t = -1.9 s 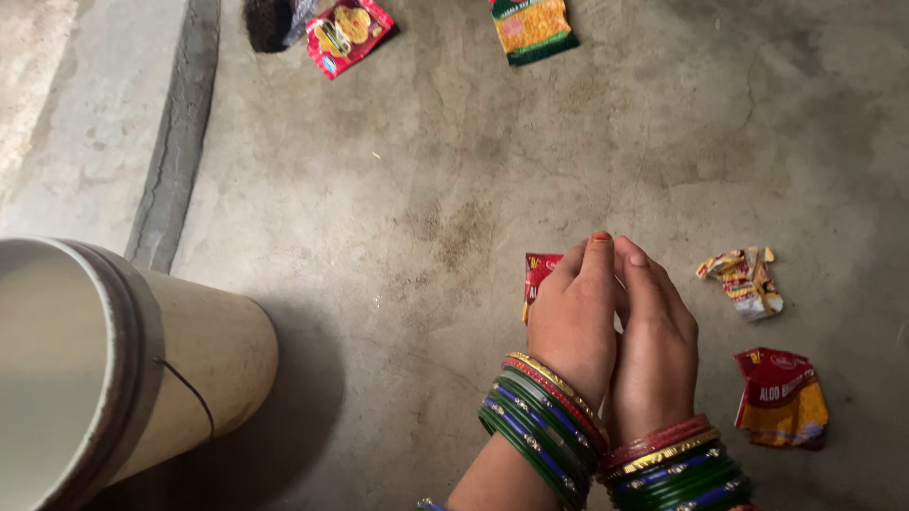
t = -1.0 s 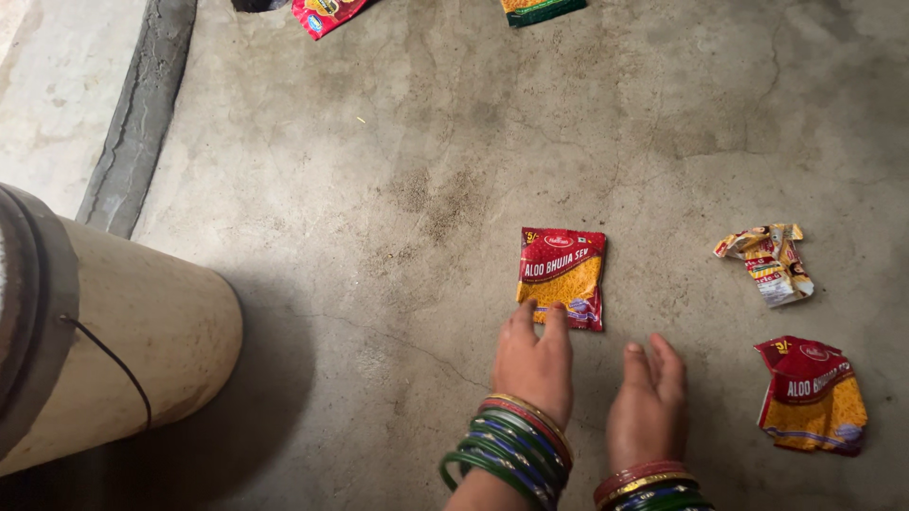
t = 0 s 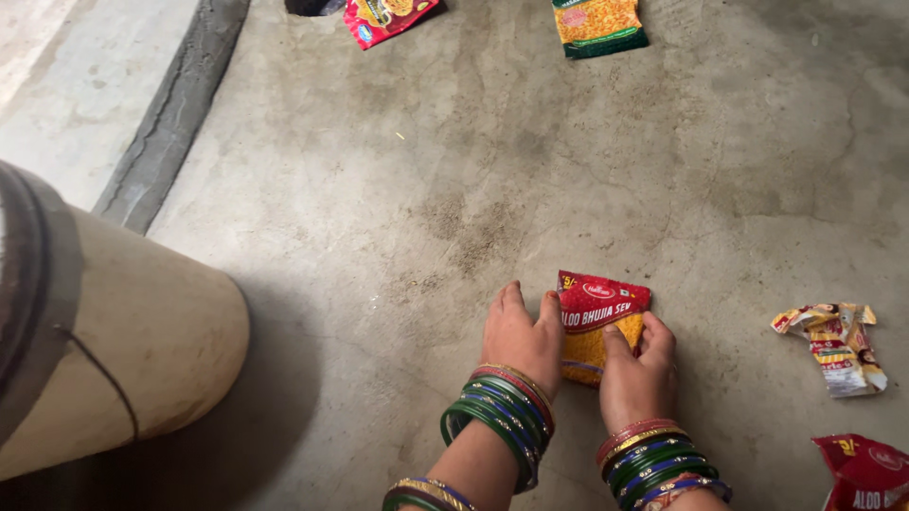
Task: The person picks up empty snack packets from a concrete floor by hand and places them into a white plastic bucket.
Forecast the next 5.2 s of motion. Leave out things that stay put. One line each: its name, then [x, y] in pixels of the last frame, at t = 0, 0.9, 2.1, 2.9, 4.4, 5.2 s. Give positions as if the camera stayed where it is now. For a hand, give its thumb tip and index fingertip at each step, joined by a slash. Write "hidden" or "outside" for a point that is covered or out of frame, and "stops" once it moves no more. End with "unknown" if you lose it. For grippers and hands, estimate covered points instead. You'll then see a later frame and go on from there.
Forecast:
red and yellow Aloo Bhujia packet: [598, 326] [587, 324] [629, 232] [273, 105] outside [60, 383]
left hand: [550, 294]/[509, 281] [561, 285]/[534, 289] [518, 93]/[460, 104] unknown
right hand: [612, 325]/[645, 313] [605, 326]/[624, 310] [677, 250]/[712, 194] [353, 117]/outside outside unknown

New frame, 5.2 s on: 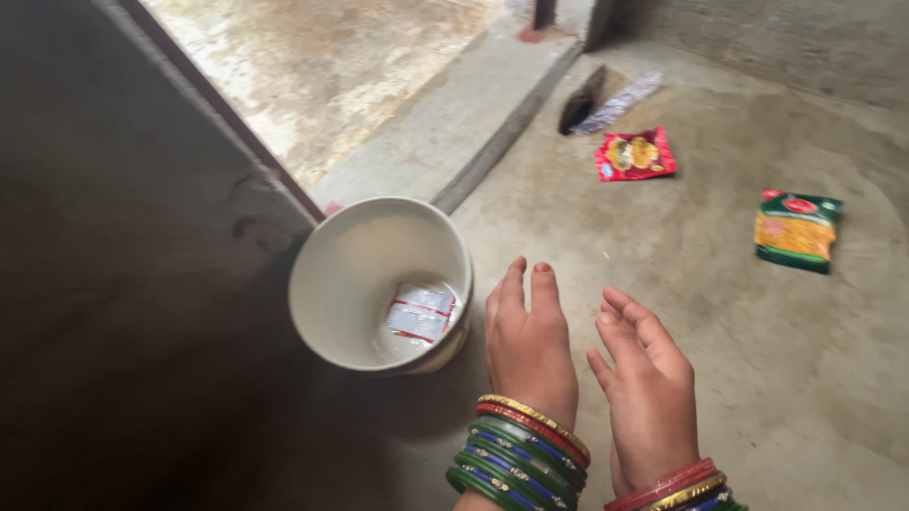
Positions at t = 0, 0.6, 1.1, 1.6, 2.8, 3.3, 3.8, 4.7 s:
left hand: [538, 268]/[517, 256] [703, 289]/[662, 273] [752, 306]/[708, 287] [830, 317]/[773, 294] outside outside outside outside
right hand: [609, 316]/[602, 294] [756, 341]/[743, 314] [797, 357]/[782, 328] [885, 375]/[860, 350] outside outside outside outside

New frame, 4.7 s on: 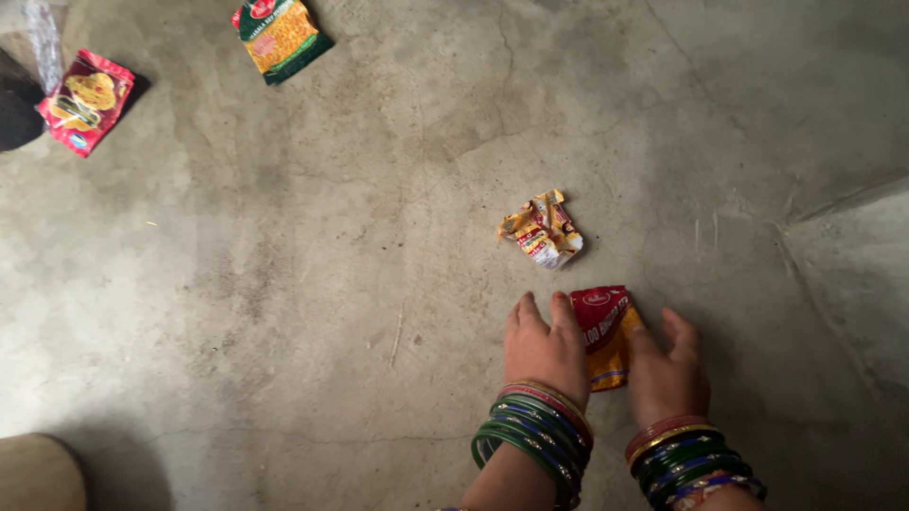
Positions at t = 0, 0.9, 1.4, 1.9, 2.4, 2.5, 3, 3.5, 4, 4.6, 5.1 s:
creased red and yellow Aloo Bhujia packet: [602, 336] [596, 340] [597, 344] [607, 337] [602, 297] [585, 283] [474, 232] [198, 188] [65, 127] outside outside
left hand: [558, 295]/[525, 292] [562, 311]/[531, 314] [574, 308]/[555, 315] [583, 305]/[559, 304] [549, 256]/[537, 244] [518, 243]/[524, 232] [243, 188]/[345, 163] unknown
right hand: [638, 329]/[667, 313] [621, 330]/[646, 316] [619, 337]/[626, 324] [636, 352]/[639, 331] [645, 312]/[643, 277] [634, 302]/[632, 262] [543, 253]/[537, 181] [226, 225]/[260, 78] [47, 112]/outside outside unknown

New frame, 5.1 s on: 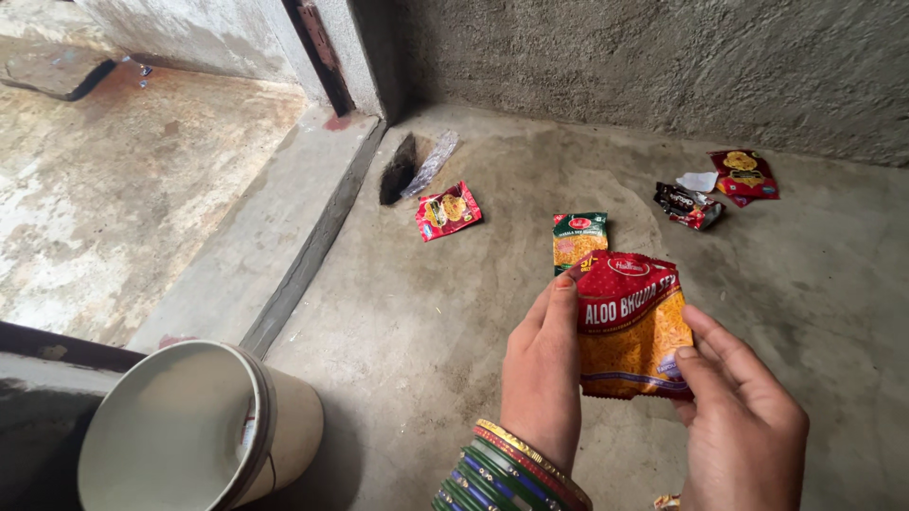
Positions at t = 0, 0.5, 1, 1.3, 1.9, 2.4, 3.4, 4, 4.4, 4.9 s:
creased red and yellow Aloo Bhujia packet: [631, 325] [583, 284] [532, 234] [515, 219] [451, 197] [417, 209] [305, 284] [243, 334] [205, 359] [193, 400]
left hand: [556, 284]/[588, 276] [496, 239]/[533, 233] [441, 187]/[484, 185] [424, 179]/[463, 176] [366, 181]/[393, 166] [330, 206]/[357, 188] [194, 310]/[227, 289] [127, 362]/[158, 345] [74, 380]/[118, 357] [80, 421]/[127, 400]
right hand: [681, 346]/[686, 310] [623, 292]/[632, 260] [562, 237]/[573, 210] [544, 221]/[553, 194] [474, 185]/[473, 164] [438, 197]/[435, 177] [308, 271]/[302, 247] [233, 318]/[230, 299] [194, 338]/[198, 321] [169, 371]/[179, 354]

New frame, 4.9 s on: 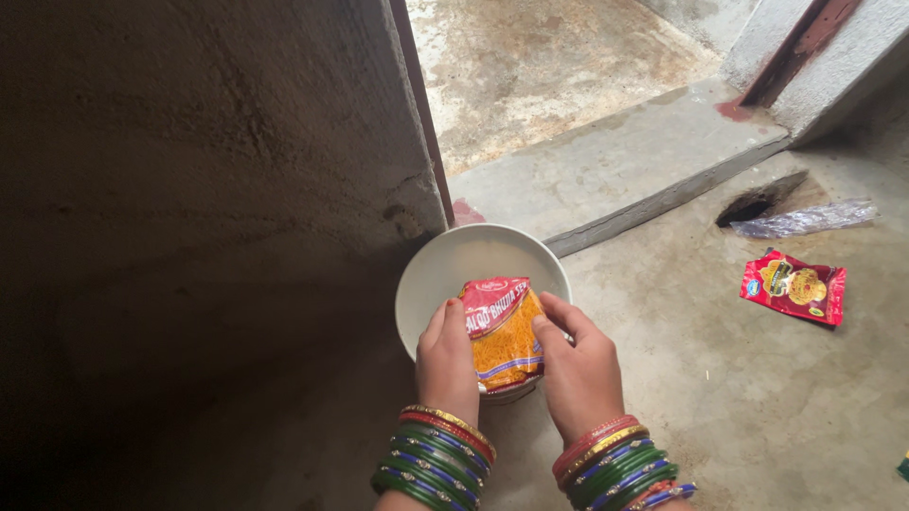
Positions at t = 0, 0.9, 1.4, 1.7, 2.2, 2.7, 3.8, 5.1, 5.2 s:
creased red and yellow Aloo Bhujia packet: [501, 332] [582, 368] stops
white plastic bucket: [481, 307] [481, 307] [481, 307] [481, 307] [479, 311] [476, 311] [569, 333] [587, 336] [587, 336]
left hand: [450, 300]/[479, 304] [449, 349]/[450, 345] [446, 351]/[418, 356] [423, 359]/[384, 384] [416, 357]/[396, 377] [411, 349]/[421, 349] [504, 355]/[495, 359] [795, 393]/[735, 366] [806, 406]/[746, 382]
right hand: [540, 317]/[540, 296] [565, 363]/[575, 346] [549, 352]/[576, 333] [543, 358]/[571, 339] [535, 349]/[564, 331] [536, 352]/[546, 330] [624, 395]/[637, 375] [882, 469]/[877, 448] [906, 483]/[898, 465]

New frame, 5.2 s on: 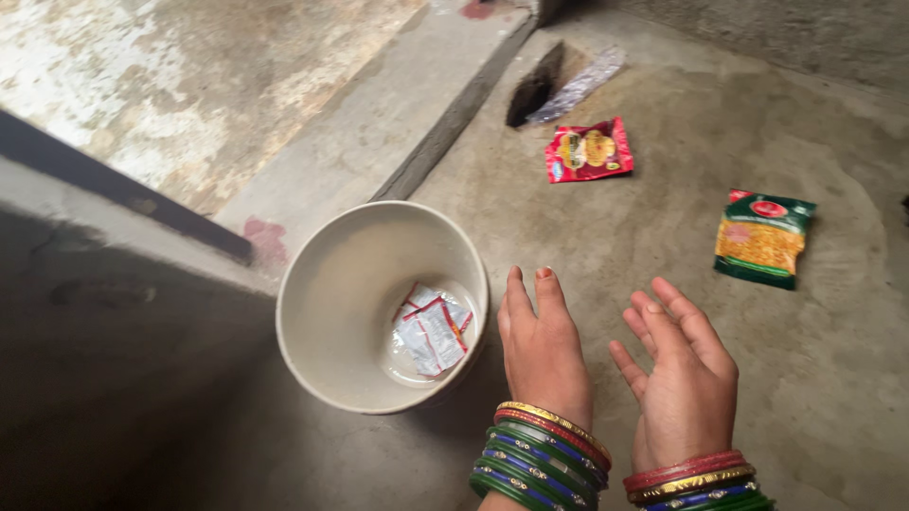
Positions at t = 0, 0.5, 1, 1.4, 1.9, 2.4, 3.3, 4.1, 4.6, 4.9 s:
left hand: [542, 277]/[512, 274] [630, 292]/[592, 284] [776, 326]/[729, 311] outside/[846, 365] outside/[904, 403] outside/[905, 436] outside outside/[768, 482] outside/[745, 497] outside/[775, 504]
right hand: [652, 305]/[655, 286] [757, 346]/[746, 319] [899, 401]/[871, 371] outside outside outside outside outside outside outside

